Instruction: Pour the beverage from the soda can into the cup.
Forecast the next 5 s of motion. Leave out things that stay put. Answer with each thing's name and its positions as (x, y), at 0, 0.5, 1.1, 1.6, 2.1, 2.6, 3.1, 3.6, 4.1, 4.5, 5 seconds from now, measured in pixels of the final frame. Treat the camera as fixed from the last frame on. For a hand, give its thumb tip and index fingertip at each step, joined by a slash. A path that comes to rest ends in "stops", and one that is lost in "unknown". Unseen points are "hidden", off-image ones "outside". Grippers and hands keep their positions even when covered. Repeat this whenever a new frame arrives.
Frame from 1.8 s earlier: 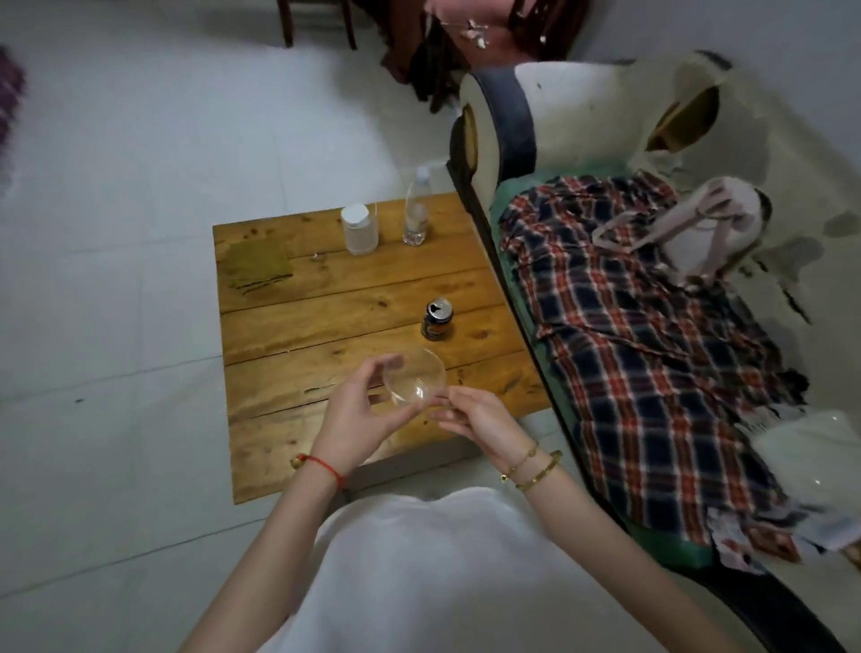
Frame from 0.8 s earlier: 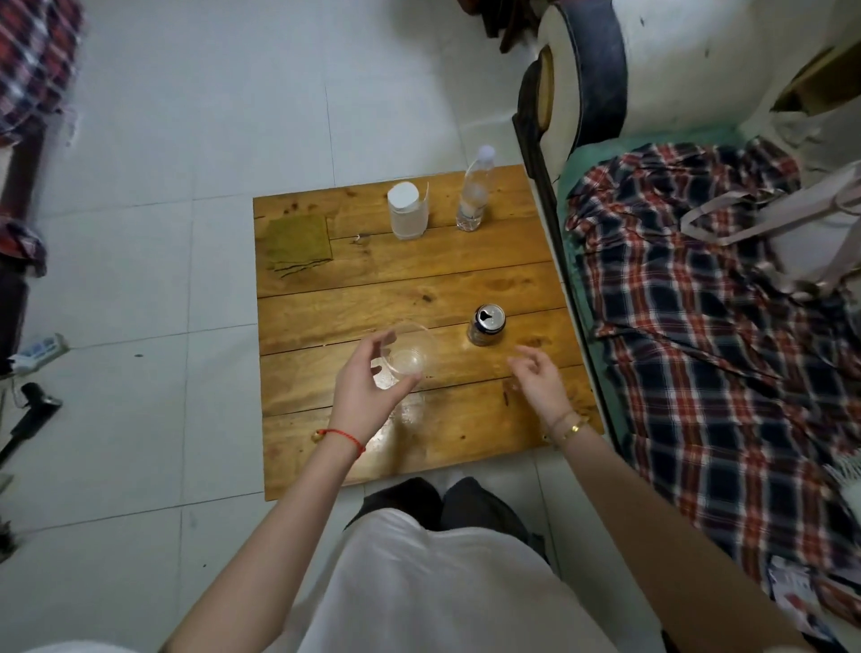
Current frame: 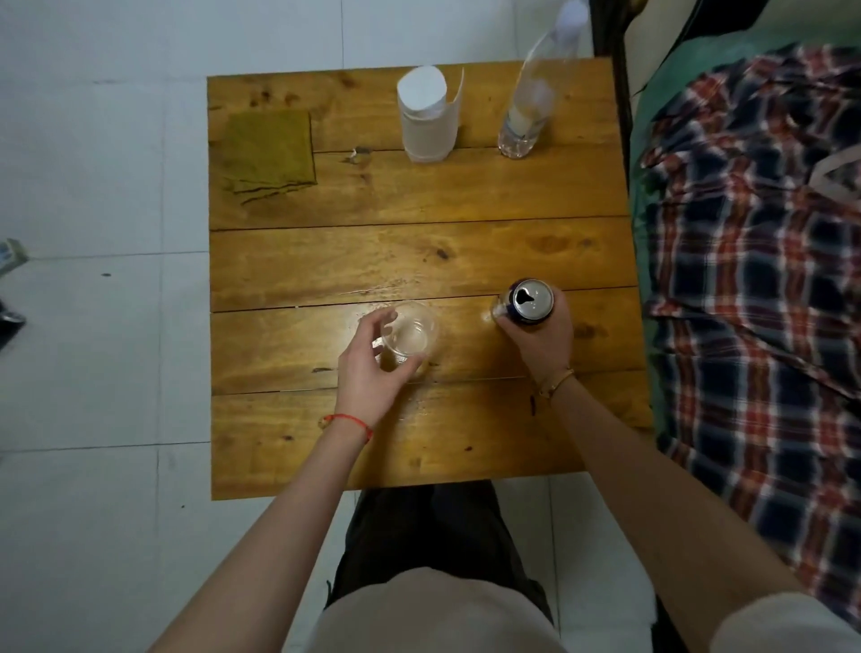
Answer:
clear plastic cup: (408, 334) (405, 304) (399, 357) (383, 431) (392, 440) (403, 440) (400, 432) (374, 422) (362, 422) (368, 411) (377, 407)
blue Pepsi can: (526, 303) (547, 303) (615, 317) (577, 392) (537, 411) (552, 418) (558, 413) (536, 396) (523, 381) (512, 373) (525, 374)
left hand: (425, 355)/(395, 312) (427, 336)/(390, 275) (435, 418)/(375, 310) (423, 499)/(362, 372) (428, 507)/(372, 391) (441, 505)/(376, 387) (438, 495)/(373, 376) (415, 482)/(346, 369) (403, 482)/(338, 367) (407, 469)/(340, 356) (415, 463)/(347, 351)
right hand: (495, 315)/(531, 293) (510, 323)/(547, 288) (551, 393)/(607, 228) (541, 529)/(559, 290) (519, 522)/(530, 300) (539, 516)/(528, 288) (548, 510)/(538, 273) (531, 500)/(513, 257) (524, 483)/(504, 255) (513, 474)/(497, 250) (526, 465)/(504, 255)

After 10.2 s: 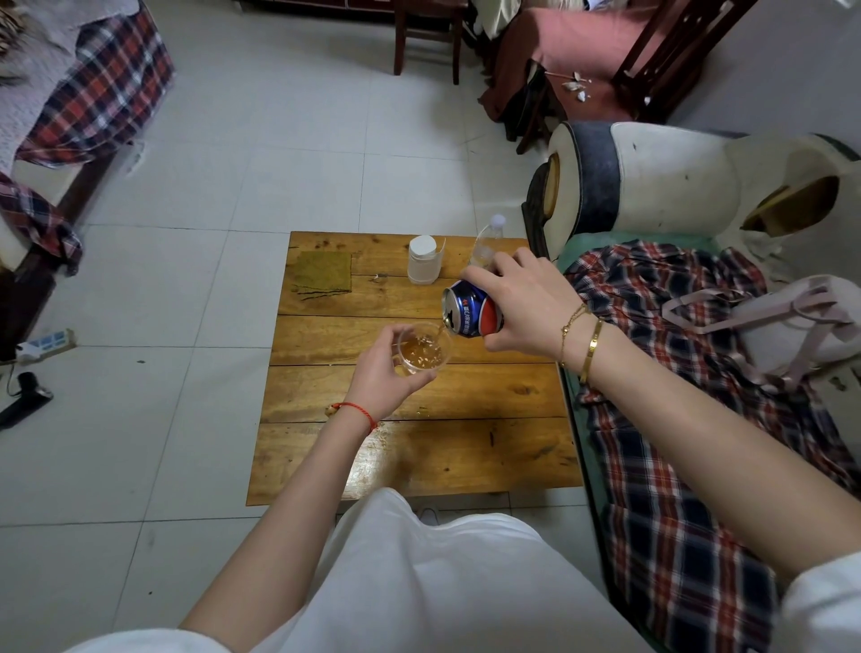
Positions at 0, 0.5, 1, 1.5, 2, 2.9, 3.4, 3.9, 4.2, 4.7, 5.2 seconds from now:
clear plastic cup: (422, 349) (421, 350) (422, 351) (425, 351) (427, 352) (430, 352) (428, 350) (406, 343) (384, 339) (382, 372) (385, 389)
blue Pepsi can: (474, 308) (474, 308) (475, 307) (478, 308) (481, 309) (482, 304) (477, 311) (488, 317) (485, 330) (472, 368) (467, 380)
left hand: (438, 372)/(414, 329) (436, 374)/(413, 330) (438, 375)/(414, 330) (439, 376)/(415, 331) (443, 377)/(418, 333) (446, 379)/(420, 332) (444, 375)/(418, 330) (425, 362)/(399, 322) (404, 352)/(379, 319) (397, 378)/(377, 353) (401, 394)/(379, 371)
right hand: (477, 336)/(465, 271) (477, 335)/(463, 267) (480, 334)/(466, 267) (483, 335)/(469, 267) (486, 335)/(471, 267) (487, 331)/(471, 262) (479, 343)/(471, 275) (466, 340)/(489, 293) (466, 345)/(487, 316) (455, 378)/(474, 362) (454, 393)/(471, 369)

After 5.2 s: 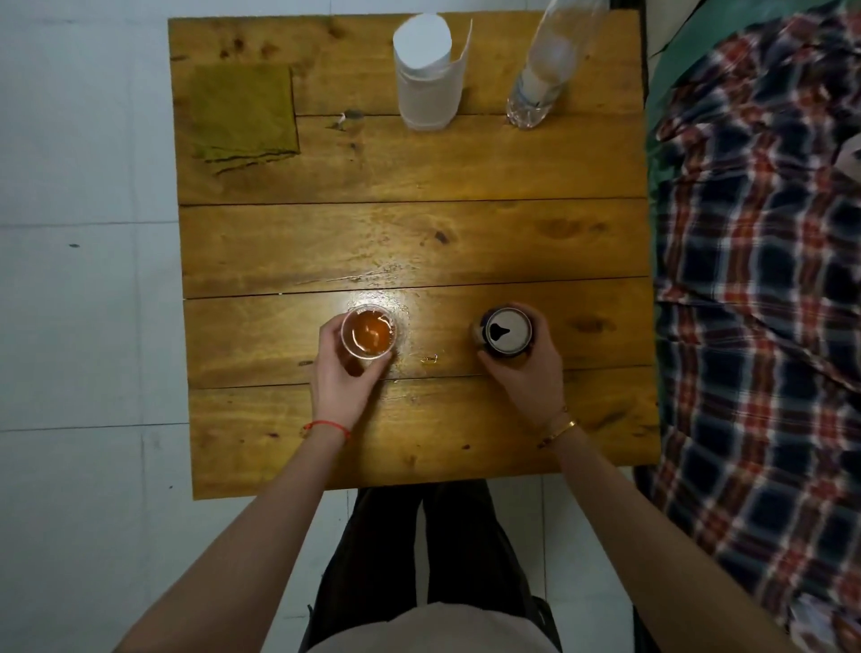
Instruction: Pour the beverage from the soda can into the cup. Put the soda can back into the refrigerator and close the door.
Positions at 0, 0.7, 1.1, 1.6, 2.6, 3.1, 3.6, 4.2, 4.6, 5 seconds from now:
blue Pepsi can: (503, 333) (504, 335) (505, 338) (498, 343) (309, 526) outside outside outside outside hidden
left hand: (392, 357)/(353, 318) (404, 382)/(354, 320) (394, 381)/(331, 319) (383, 373)/(377, 343) (247, 541)/(294, 523) outside outside outside outside outside
right hand: (481, 356)/(512, 311) (494, 363)/(527, 311) (492, 364)/(517, 321) (478, 381)/(516, 318) (346, 571)/(329, 483) outside outside unknown

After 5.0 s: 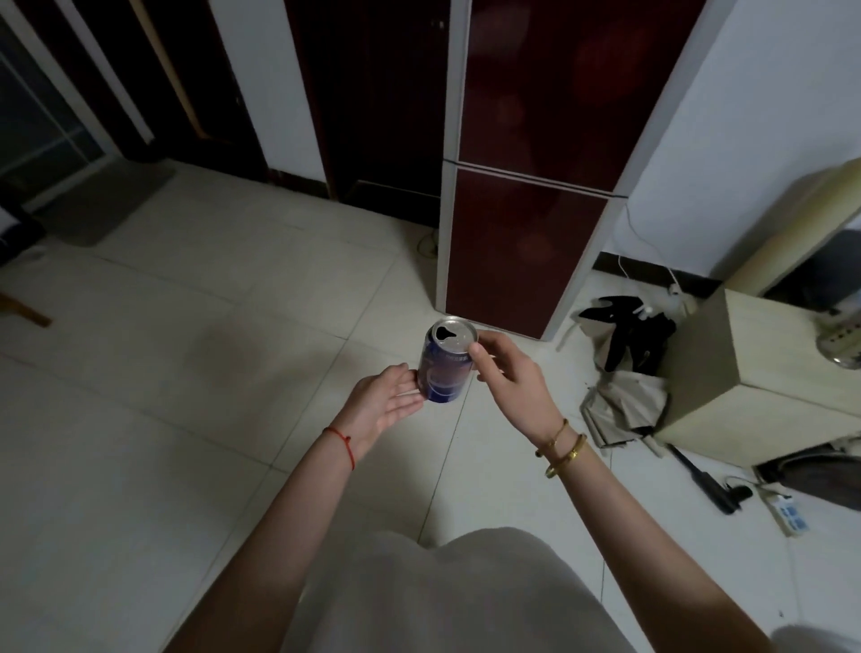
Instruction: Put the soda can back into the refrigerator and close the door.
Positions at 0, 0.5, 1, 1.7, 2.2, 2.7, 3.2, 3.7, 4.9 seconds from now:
blue Pepsi can: (447, 359) (396, 230) (358, 130) (394, 47) (403, 22) outside outside outside (503, 24)
dark red upper refrigerator door: (565, 92) (565, 92) (565, 92) (565, 92) (565, 92) outside (594, 13) (589, 43) (735, 90)
left hand: (407, 368)/(418, 378) (380, 255)/(386, 262) (361, 179)/(357, 160) (404, 97)/(394, 80) (412, 66)/(400, 54) (410, 42)/(404, 29) (410, 44)/(410, 29) (427, 56)/(440, 38) (512, 103)/(532, 78)
right hand: (472, 345)/(466, 339) (418, 227)/(418, 230) (376, 132)/(383, 142) (415, 59)/(415, 59) (444, 19)/(444, 3) (448, 13)/(454, 14) (449, 27)/(446, 24) (457, 44)/(455, 15) (591, 125)/(625, 75)

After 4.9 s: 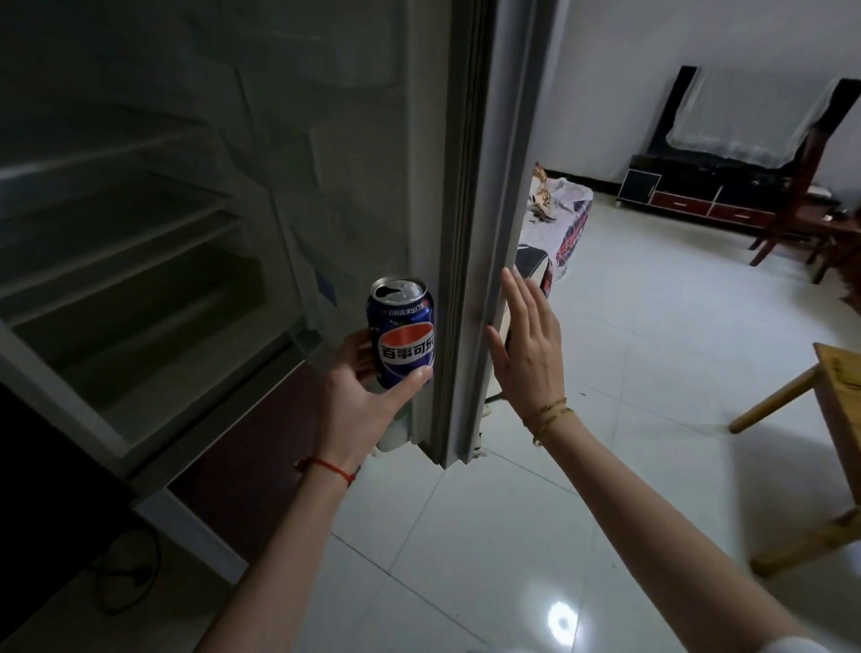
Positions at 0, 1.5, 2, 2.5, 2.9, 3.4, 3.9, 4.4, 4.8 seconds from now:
blue Pepsi can: (402, 333) (485, 151) (477, 175) (481, 177) (481, 177) (481, 177) (481, 177) hidden hidden
dark red upper refrigerator door: (404, 215) (404, 162) (407, 166) (401, 169) (402, 173) (398, 192) (331, 227) (260, 230) (214, 209)
left hand: (425, 379)/(392, 339) (482, 205)/(463, 172) (465, 225)/(465, 189) (443, 194)/(416, 168) (466, 241)/(462, 221) (451, 295)/(430, 257) (433, 345)/(403, 308) (344, 389)/(290, 356) (216, 416)/(144, 388)
right hand: (489, 322)/(512, 273) (561, 208)/(579, 197) (559, 208)/(578, 199) (557, 210)/(578, 199) (552, 227)/(574, 207) (546, 281)/(557, 235) (506, 329)/(486, 280) (383, 366)/(348, 317) (242, 379)/(207, 323)

